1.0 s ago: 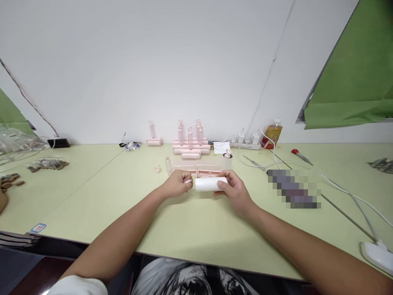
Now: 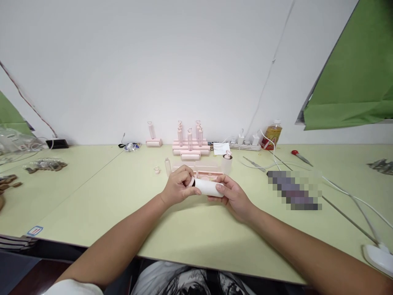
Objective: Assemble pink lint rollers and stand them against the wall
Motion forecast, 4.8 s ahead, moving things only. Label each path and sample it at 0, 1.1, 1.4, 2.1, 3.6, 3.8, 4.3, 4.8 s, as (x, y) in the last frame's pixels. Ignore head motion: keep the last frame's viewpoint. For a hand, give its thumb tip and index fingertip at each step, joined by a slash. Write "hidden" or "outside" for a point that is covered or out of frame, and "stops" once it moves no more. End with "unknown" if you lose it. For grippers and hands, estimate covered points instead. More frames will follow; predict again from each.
white adhesive roll: (208, 188) (208, 188) (208, 191) (213, 189) (209, 191) (208, 196) (208, 201) (208, 203)
round pink end cap: (191, 181) (193, 183) (194, 183) (201, 177) hidden hidden hidden hidden
pink roller housing: hidden hidden hidden hidden (188, 187) (189, 188) (196, 194) (199, 193)
left hand: (202, 192)/(185, 187) (204, 191)/(186, 188) (204, 192)/(187, 189) (202, 189)/(199, 178) (190, 187)/(186, 190) (192, 188)/(191, 185) (202, 182)/(200, 187) (205, 184)/(204, 188)
right hand: (216, 184)/(217, 184) (216, 184)/(217, 185) (213, 188)/(211, 188) (215, 184)/(210, 187) (211, 191)/(213, 188) (211, 193)/(212, 191) (210, 198)/(212, 191) (209, 198)/(209, 188)

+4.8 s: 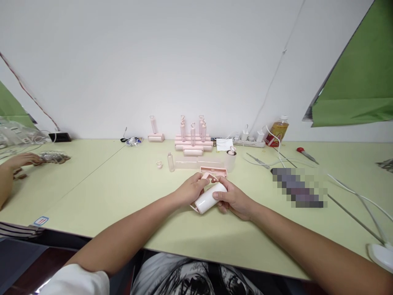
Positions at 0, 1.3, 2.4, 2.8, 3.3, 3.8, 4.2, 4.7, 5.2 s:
white adhesive roll: (211, 198) (213, 191) (220, 192) (219, 192) (218, 191) (217, 188) (217, 186) stops
pink roller housing: (202, 188) (212, 186) (217, 201) (217, 201) (215, 199) (215, 198) (215, 194) stops
left hand: (208, 179)/(206, 184) (221, 195)/(218, 180) (216, 189)/(209, 190) (216, 190)/(207, 193) (215, 187)/(204, 184) (216, 184)/(201, 182) (215, 182)/(202, 182) (212, 183)/(210, 183) (212, 187)/(207, 186)
right hand: (212, 193)/(212, 183) (215, 185)/(210, 186) (213, 194)/(222, 194) (211, 194)/(224, 197) (209, 192)/(224, 196) (209, 189)/(225, 194) (208, 188)/(222, 194) (212, 185)/(223, 191) (215, 182)/(221, 191)

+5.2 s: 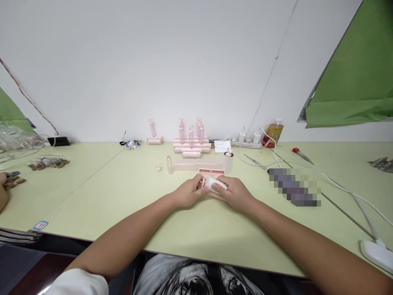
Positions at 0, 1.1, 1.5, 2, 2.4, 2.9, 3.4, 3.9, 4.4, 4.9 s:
white adhesive roll: (217, 185) (217, 186) (217, 186) (218, 186) (216, 187) (216, 193) (215, 194) (215, 194) (215, 193) (221, 182)
pink roller housing: (216, 194) (216, 195) (216, 196) (217, 196) (215, 196) (214, 201) (213, 203) (213, 202) (214, 202) (217, 190)
left hand: (211, 188)/(206, 187) (210, 191)/(207, 186) (210, 192)/(208, 187) (210, 190)/(208, 185) (212, 196)/(209, 182) (217, 214)/(215, 186) (215, 214)/(209, 193) (215, 213)/(209, 193) (215, 213)/(212, 190) (191, 168)/(189, 164)
right hand: (213, 184)/(219, 192) (213, 184)/(216, 192) (212, 184)/(220, 195) (212, 184)/(220, 193) (212, 185)/(216, 192) (211, 191)/(210, 195) (211, 193)/(212, 198) (211, 193)/(212, 198) (210, 191)/(211, 196) (214, 183)/(211, 175)

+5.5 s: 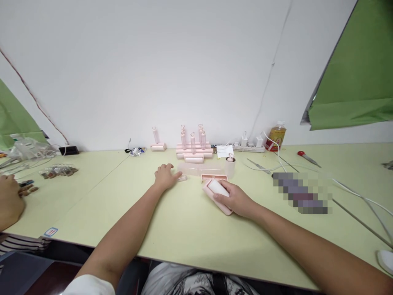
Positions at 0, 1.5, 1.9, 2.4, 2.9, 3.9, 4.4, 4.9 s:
clear roller handle: (179, 178) (212, 201) (210, 194) (216, 184) (217, 192) (216, 196) (217, 197) (218, 201)
pink ring-topped plug: hidden (188, 188) (193, 187) (198, 181) (199, 187) (199, 192) (200, 194) (198, 198)
left hand: (180, 172)/(173, 168) (178, 161)/(191, 177) (183, 163)/(194, 176) (201, 184)/(201, 177) (206, 185)/(205, 192) (205, 188)/(192, 202) (207, 191)/(195, 207) (205, 194)/(194, 210)
right hand: (214, 195)/(211, 186) (214, 207)/(208, 199) (213, 201)/(209, 191) (218, 192)/(218, 188) (217, 201)/(213, 190) (217, 203)/(211, 192) (217, 204)/(212, 193) (216, 211)/(208, 199)

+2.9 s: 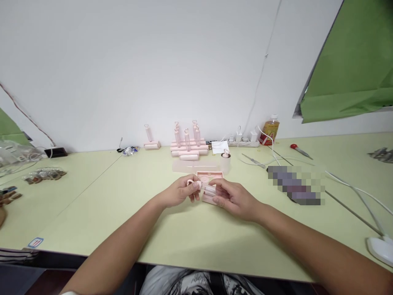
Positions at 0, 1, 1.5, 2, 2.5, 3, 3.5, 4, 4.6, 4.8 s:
clear roller handle: (212, 189) (212, 194) (212, 194) (214, 199) (213, 202) (214, 203) (215, 196) (212, 181) (197, 170) (200, 180)
pink ring-topped plug: (194, 184) (194, 189) (195, 191) (194, 196) (194, 200) (195, 202) (200, 195) (195, 181) hidden hidden
left hand: (201, 183)/(201, 190) (200, 186)/(188, 201) (202, 188)/(191, 205) (200, 193)/(189, 209) (201, 201)/(186, 211) (203, 206)/(186, 209) (207, 200)/(199, 202) (201, 186)/(202, 183) (200, 183)/(198, 183) (203, 191)/(195, 189)
right hand: (213, 198)/(209, 187) (213, 200)/(207, 189) (213, 201)/(207, 190) (212, 209)/(204, 196) (212, 209)/(204, 202) (212, 212)/(204, 205) (215, 193)/(212, 200) (223, 176)/(219, 176) (216, 195)/(210, 178) (217, 206)/(210, 186)

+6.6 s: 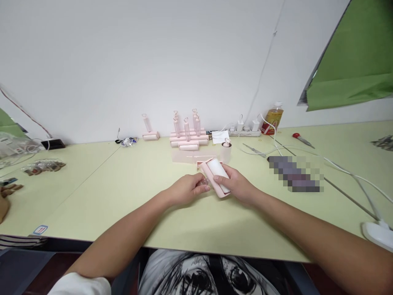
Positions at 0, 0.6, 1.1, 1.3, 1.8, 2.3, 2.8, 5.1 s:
white adhesive roll: (219, 175) (218, 176) (216, 175) (203, 154) (210, 148) (204, 152) (194, 159) hidden
pink roller housing: (214, 180) (213, 181) (212, 181) (202, 162) (217, 156) (203, 163) (200, 165) (152, 140)
clear roller handle: (204, 182) (206, 185) (205, 182) (195, 169) (219, 181) (219, 172) (215, 173) (145, 129)
pink ring-topped plug: hidden hidden hidden hidden (221, 197) hidden hidden (142, 121)
translucent roller cover: (184, 157) (184, 157) (184, 157) (184, 157) (184, 157) (182, 157) (189, 151) (153, 143)
left hand: (211, 187)/(204, 190) (212, 189)/(203, 189) (213, 187)/(206, 187) (202, 168)/(200, 173) (202, 171)/(202, 170) (180, 161)/(176, 153) (186, 153)/(188, 150) (147, 143)/(146, 139)
right hand: (213, 176)/(209, 168) (211, 180)/(209, 169) (211, 178)/(209, 169) (227, 161)/(214, 163) (212, 175)/(208, 175) (214, 177)/(212, 177) (213, 183)/(210, 175) (207, 193)/(202, 190)

